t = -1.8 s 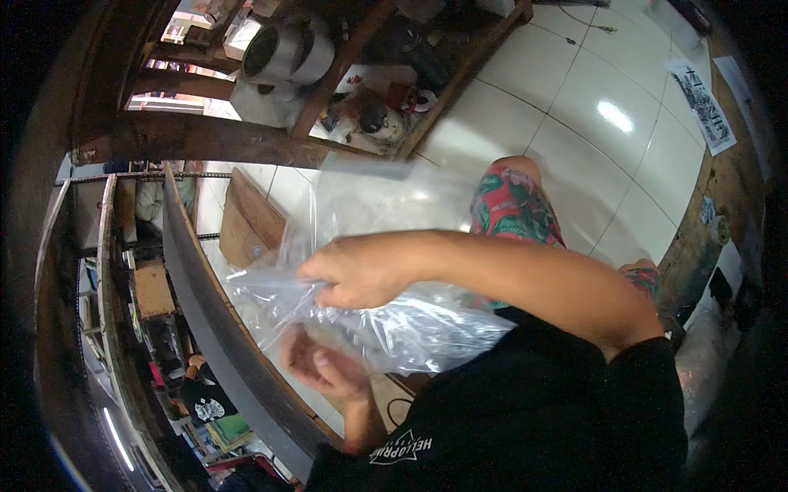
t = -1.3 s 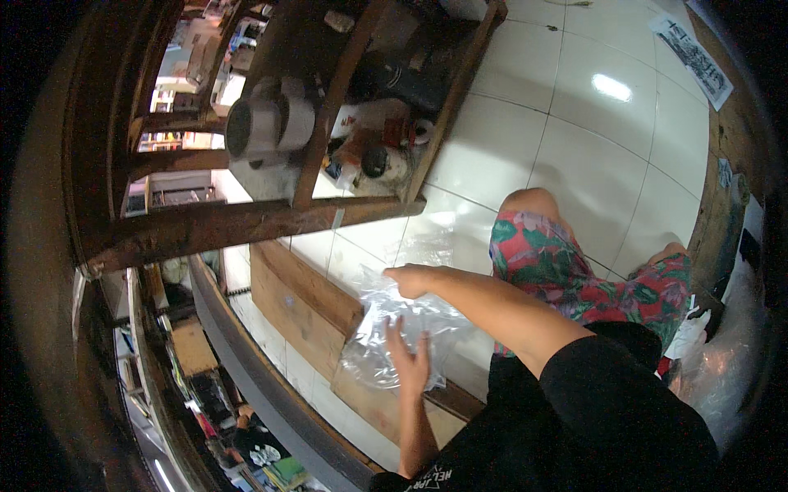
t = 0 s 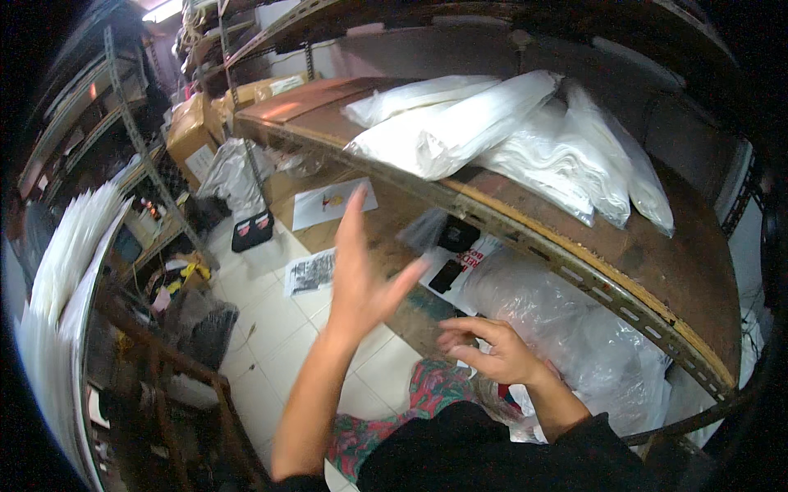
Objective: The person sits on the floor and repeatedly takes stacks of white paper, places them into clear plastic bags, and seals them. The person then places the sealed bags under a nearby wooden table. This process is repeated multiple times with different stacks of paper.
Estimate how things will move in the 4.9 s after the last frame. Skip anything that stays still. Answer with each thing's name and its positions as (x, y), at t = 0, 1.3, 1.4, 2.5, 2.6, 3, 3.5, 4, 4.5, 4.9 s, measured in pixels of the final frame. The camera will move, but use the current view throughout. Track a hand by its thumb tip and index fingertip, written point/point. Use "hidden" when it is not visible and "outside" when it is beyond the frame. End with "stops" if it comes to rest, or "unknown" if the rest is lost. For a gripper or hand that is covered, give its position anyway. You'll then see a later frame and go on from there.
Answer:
clear plastic wrapper bag: (458, 127) (378, 393) (371, 393) (334, 418) (336, 421) (329, 428) (333, 440) (335, 449) (336, 447) (323, 446)
stack of white sheets: (458, 127) (378, 393) (371, 393) (334, 418) (336, 421) (329, 428) (334, 442) (335, 451) (336, 447) (324, 447)
left hand: (421, 264)/(360, 191) (362, 467)/(348, 438) (331, 457)/(318, 427) (341, 437)/(336, 444) (344, 438)/(336, 444) (316, 444)/(299, 440) (349, 391)/(352, 401) (347, 403)/(354, 409) (343, 400)/(352, 405) (322, 400)/(326, 403)
right hand: (456, 351)/(444, 324) (398, 398)/(385, 385) (391, 395)/(376, 381) (354, 393)/(359, 388) (353, 389)/(358, 384) (312, 395)/(310, 392) (357, 402)/(362, 401) (351, 411)/(357, 414) (350, 414)/(353, 415) (327, 412)/(332, 409)

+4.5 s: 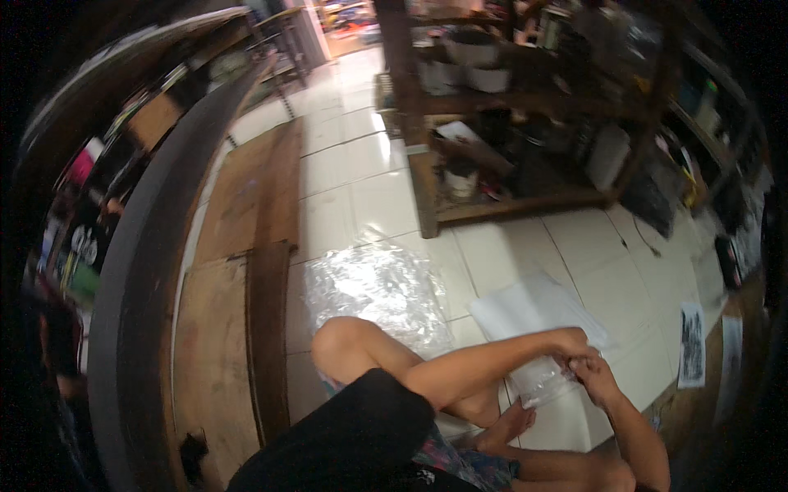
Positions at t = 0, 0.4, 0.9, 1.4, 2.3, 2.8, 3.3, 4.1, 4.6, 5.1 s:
clear plastic wrapper bag: (537, 322) (537, 306) (537, 306) (535, 300) (543, 300) (544, 299) (546, 300) (541, 302) (553, 324) (565, 329)
stack of white sheets: (537, 322) (534, 307) (537, 306) (533, 299) (541, 299) (542, 298) (545, 299) (541, 302) (553, 324) (565, 329)
left hand: (592, 355)/(580, 363) (597, 328)/(588, 330) (569, 374)/(571, 355) (561, 352)/(557, 347) (568, 349)/(556, 348) (565, 351)/(553, 350) (562, 346)/(552, 344) (579, 363)/(576, 356) (557, 302)/(552, 290) (537, 292)/(524, 281)
right hand: (575, 358)/(569, 360) (590, 331)/(591, 337) (579, 352)/(572, 348) (568, 354)/(559, 352) (570, 348)/(562, 348) (565, 352)/(561, 349) (563, 353)/(559, 351) (561, 350)/(575, 336) (568, 358)/(579, 356) (566, 375)/(582, 372)

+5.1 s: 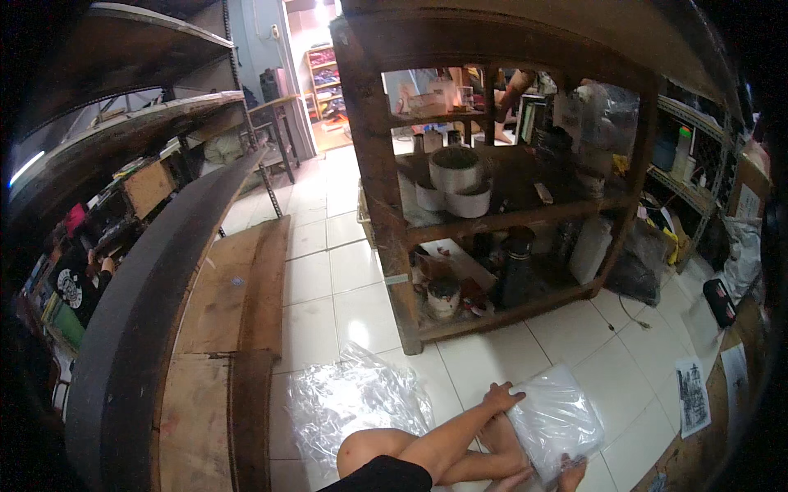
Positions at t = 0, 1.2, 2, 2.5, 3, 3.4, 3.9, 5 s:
clear plastic wrapper bag: (554, 421) (547, 422) (439, 301) (301, 382) hidden hidden hidden hidden
left hand: (522, 394)/(507, 384) (502, 393)/(496, 398) (373, 253)/(371, 241) (237, 365)/(235, 364) (453, 407)/(457, 387) (541, 438)/(517, 435) (546, 430)/(525, 436) (540, 428)/(523, 422)
right hand: (560, 460)/(576, 454) (571, 443)/(567, 445) (577, 444)/(577, 444) (581, 446)/(593, 447) (572, 422)/(586, 400) (574, 418)/(593, 391) (577, 410)/(590, 387) (559, 430)/(563, 422)

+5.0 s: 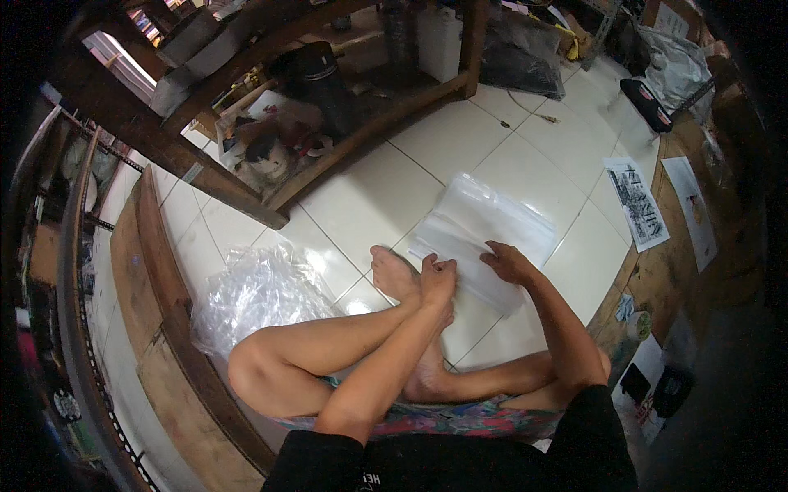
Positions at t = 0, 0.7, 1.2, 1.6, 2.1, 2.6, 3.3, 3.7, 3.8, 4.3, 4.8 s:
stack of white sheets: (484, 240) (490, 230) (496, 226) (505, 208) (503, 200) (517, 353) (541, 358) (501, 325) (487, 341) (463, 308) (521, 299)
left hand: (455, 259)/(437, 255) (478, 244)/(491, 247) (490, 246)/(499, 245) (469, 247)/(470, 241) (424, 246)/(469, 228) (407, 257)/(485, 262) (483, 319)/(490, 265) (479, 336)/(481, 249) (471, 355)/(479, 261) (445, 325)/(437, 234) (528, 273)/(524, 214)
right hand: (484, 255)/(487, 244) (483, 257)/(487, 246) (483, 259)/(491, 240) (522, 220)/(523, 207) (584, 186)/(590, 175) (611, 328)/(604, 295) (605, 361)/(598, 346) (543, 325)/(541, 301) (513, 330)/(510, 306) (483, 348)/(477, 325) (670, 317)/(678, 291)

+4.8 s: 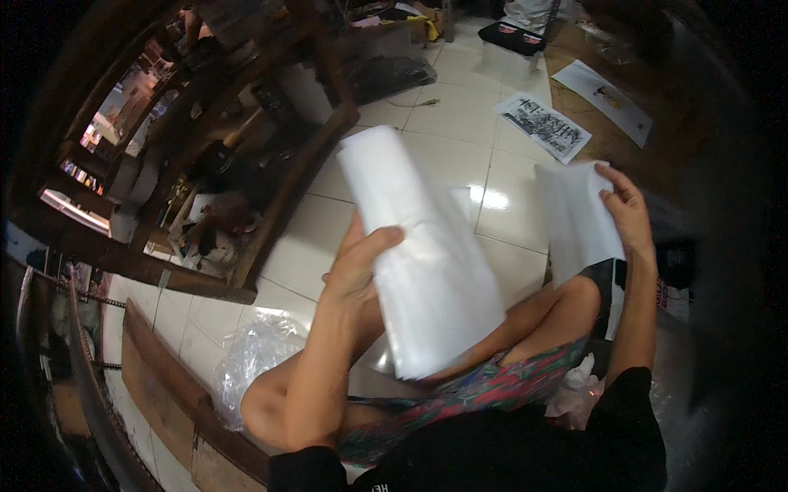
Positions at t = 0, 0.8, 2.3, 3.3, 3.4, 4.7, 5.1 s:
stack of white sheets: (421, 256) (478, 283) (501, 253) (529, 204) (532, 203) (256, 380) (323, 491)
left hand: (403, 232)/(394, 193) (481, 244)/(469, 229) (486, 246)/(455, 232) (514, 224)/(487, 193) (515, 222)/(491, 195) (237, 447)/(223, 421) outside
right hand: (602, 196)/(596, 171) (554, 175)/(546, 154) (521, 236)/(528, 236) (543, 226)/(550, 214) (544, 225)/(551, 214) (250, 302)/(247, 284) (281, 489)/(280, 477)

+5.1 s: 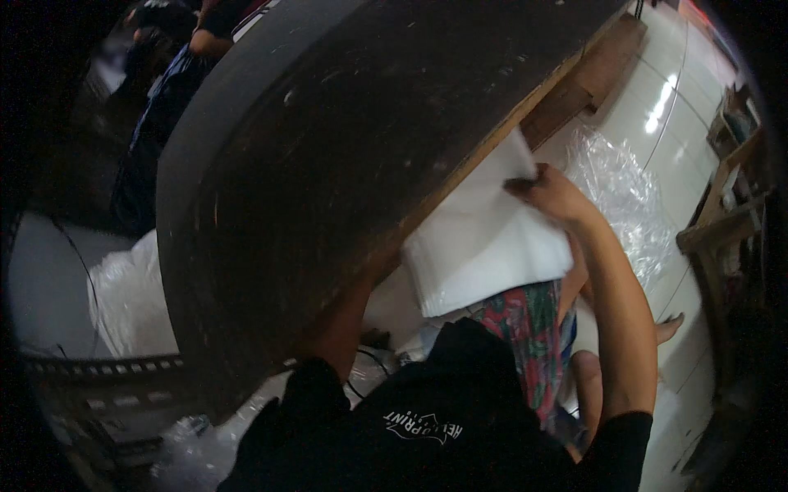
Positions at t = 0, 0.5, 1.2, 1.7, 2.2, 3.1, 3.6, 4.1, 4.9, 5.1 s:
stack of white sheets: (486, 240) hidden hidden hidden hidden (357, 256) (401, 234) (487, 282) stops
left hand: (408, 219)/(403, 201) (335, 240)/(340, 242) (309, 248)/(316, 251) (314, 239)/(314, 245) (316, 248)/(295, 247) (316, 245)/(286, 239) (604, 318)/(626, 289) (682, 315)/(678, 309) (617, 410)/(609, 380) (617, 405)/(612, 378)
right hand: (507, 186)/(513, 182) (391, 207)/(397, 194) (500, 205)/(492, 195) (506, 208)/(500, 198) (502, 212)/(497, 200) (528, 232)/(518, 219) (670, 308)/(666, 298) (623, 453)/(621, 457) (638, 413)/(645, 412) (639, 413)/(643, 414)

